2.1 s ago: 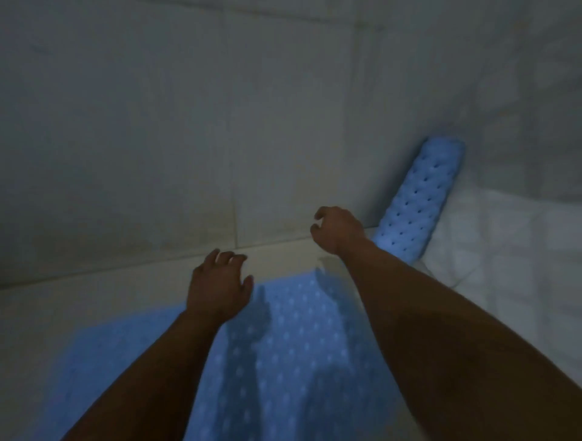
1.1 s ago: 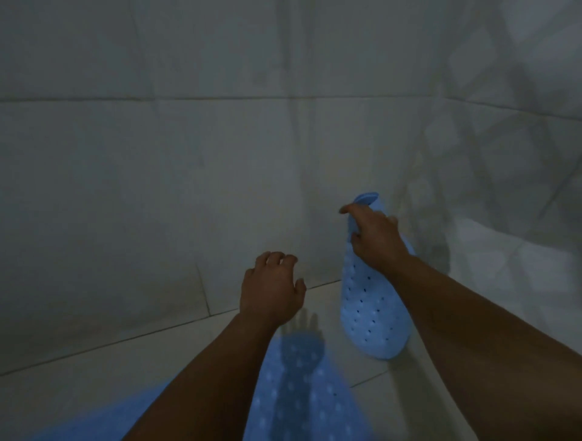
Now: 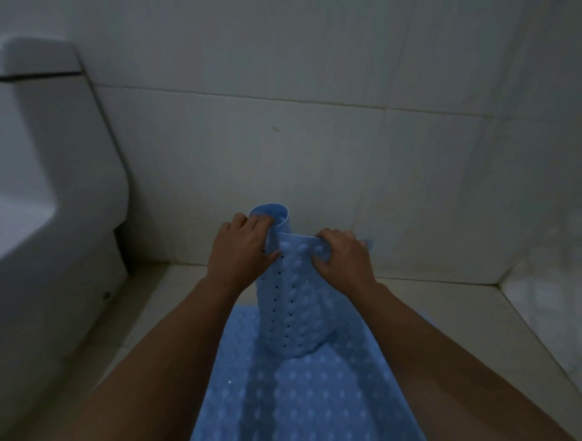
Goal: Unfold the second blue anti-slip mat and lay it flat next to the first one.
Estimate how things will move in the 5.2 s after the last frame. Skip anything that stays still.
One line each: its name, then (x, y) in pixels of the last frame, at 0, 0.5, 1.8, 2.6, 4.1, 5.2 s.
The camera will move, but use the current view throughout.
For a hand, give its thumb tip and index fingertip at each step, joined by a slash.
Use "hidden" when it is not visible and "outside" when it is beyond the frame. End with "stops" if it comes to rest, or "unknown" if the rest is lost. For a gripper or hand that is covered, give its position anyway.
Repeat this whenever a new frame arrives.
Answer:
blue anti-slip mat: (298, 289) (301, 293) outside outside outside outside
left hand: (278, 255)/(269, 226) (266, 253)/(270, 232) (233, 361)/(200, 385) outside outside outside
right hand: (311, 254)/(318, 246) (300, 256)/(305, 249) (562, 388)/(545, 378) outside outside outside

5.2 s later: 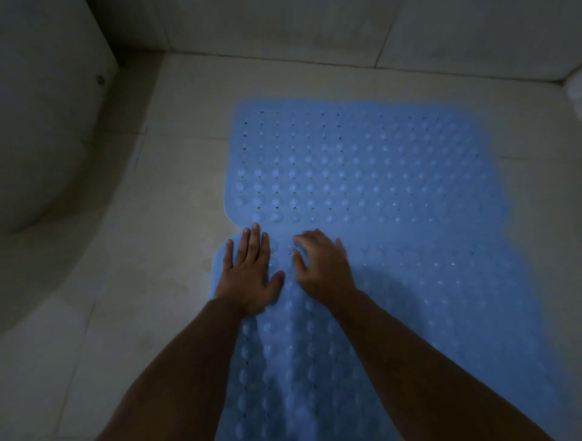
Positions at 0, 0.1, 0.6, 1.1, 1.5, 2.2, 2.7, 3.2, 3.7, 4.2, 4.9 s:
left hand: (283, 271)/(265, 234) (267, 259)/(260, 233) (243, 256)/(239, 233) (339, 270)/(327, 243) (360, 281)/(338, 244) (329, 267)/(323, 240) (369, 261)/(350, 234) (427, 278)/(402, 243) (409, 261)/(393, 241) (392, 257)/(381, 237) (495, 287)/(466, 246)
right hand: (297, 252)/(297, 238) (282, 258)/(283, 238) (258, 281)/(284, 242) (357, 236)/(351, 223) (393, 251)/(384, 242) (341, 277)/(361, 242) (428, 236)/(422, 218) (443, 237)/(436, 220) (431, 262)/(424, 240) (406, 278)/(422, 242) (529, 258)/(517, 257)

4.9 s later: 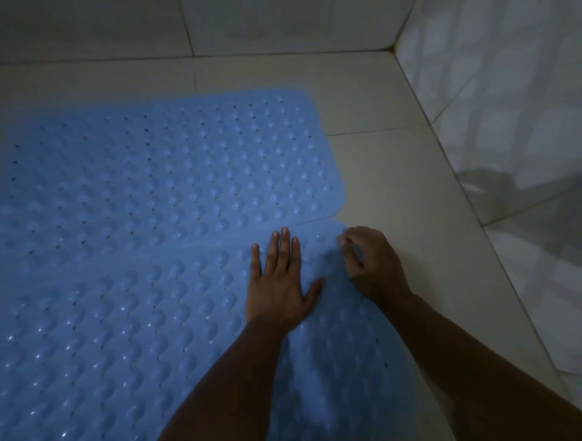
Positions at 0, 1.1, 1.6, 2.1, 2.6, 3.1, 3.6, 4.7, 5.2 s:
left hand: (320, 279)/(292, 240) (275, 271)/(271, 245) (280, 275)/(277, 251) (345, 299)/(322, 258) (344, 305)/(323, 263) (219, 313)/(215, 281) (224, 326)/(218, 291) (87, 358)/(91, 326) (123, 352)/(123, 314)
right hand: (344, 240)/(343, 240) (320, 250)/(325, 229) (315, 295)/(338, 251) (344, 240)/(343, 221) (339, 248)/(336, 243) (243, 315)/(268, 269) (244, 291)/(260, 265) (132, 364)/(158, 304) (128, 313)/(148, 285)

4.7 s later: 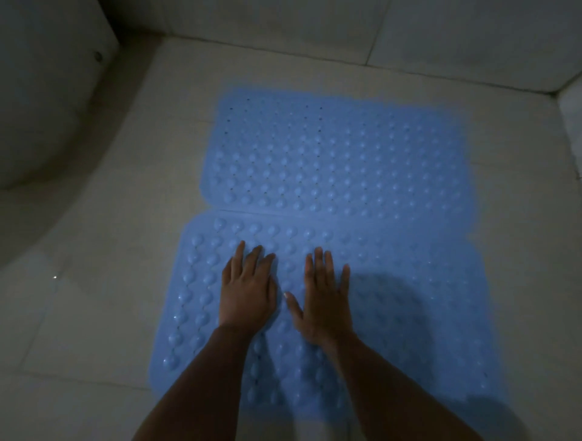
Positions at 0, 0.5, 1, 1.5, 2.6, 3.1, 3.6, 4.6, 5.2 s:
left hand: (270, 278)/(269, 258) (290, 284)/(287, 257) (313, 297)/(298, 255) (217, 279)/(216, 258) (256, 288)/(242, 250) (164, 292)/(168, 270) (166, 315)/(169, 290) (245, 332)/(238, 308) (253, 320)/(247, 295)
right hand: (289, 294)/(312, 259) (302, 258)/(310, 243) (327, 247)/(324, 239) (233, 282)/(256, 249) (271, 261)/(265, 249) (179, 320)/(203, 280) (198, 298)/(205, 274) (268, 346)/(283, 311) (286, 333)/(290, 302)

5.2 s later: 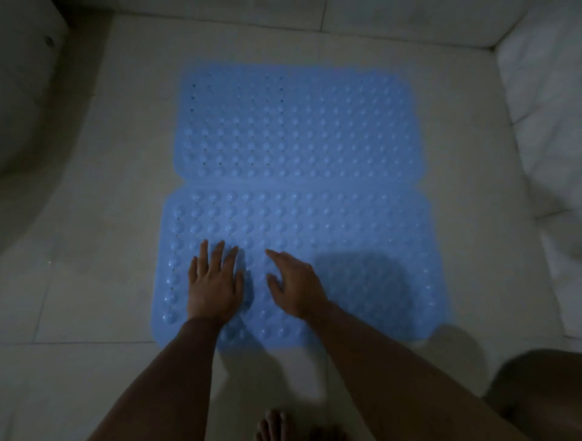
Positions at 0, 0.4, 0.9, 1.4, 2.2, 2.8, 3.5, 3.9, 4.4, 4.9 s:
left hand: (239, 269)/(232, 251) (313, 278)/(308, 256) (343, 281)/(327, 250) (336, 274)/(328, 249) (403, 280)/(399, 254) (410, 296)/(403, 257) (364, 293)/(361, 271) (381, 315)/(374, 282) (299, 293)/(296, 267) (275, 299)/(271, 273)
right hand: (269, 277)/(271, 252) (345, 259)/(346, 246) (361, 255)/(361, 242) (346, 276)/(358, 249) (424, 236)/(414, 233) (408, 276)/(418, 253) (402, 278)/(417, 251) (393, 272)/(397, 253) (319, 307)/(322, 280) (306, 309)/(315, 279)

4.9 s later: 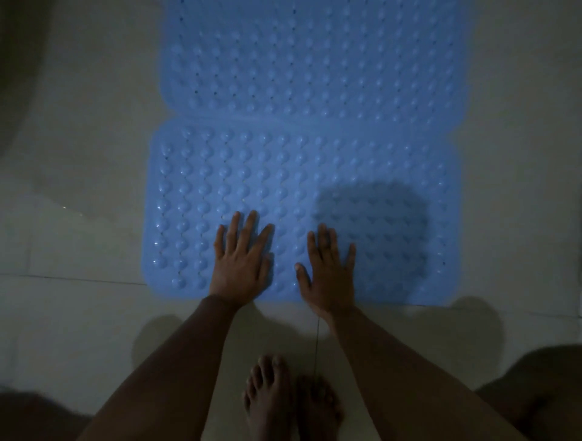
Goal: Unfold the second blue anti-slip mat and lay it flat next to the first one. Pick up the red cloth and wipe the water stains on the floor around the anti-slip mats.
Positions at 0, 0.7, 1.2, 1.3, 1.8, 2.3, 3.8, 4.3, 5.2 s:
left hand: (268, 255)/(266, 227) (253, 255)/(256, 227) (165, 240)/(160, 214) (163, 246)/(157, 220) (198, 238)/(170, 210) (163, 243)/(173, 224) unknown
right hand: (301, 266)/(314, 236) (273, 263)/(276, 235) (194, 269)/(204, 227) (193, 273)/(203, 229) (204, 220)/(201, 207) (231, 232)/(247, 211) unknown

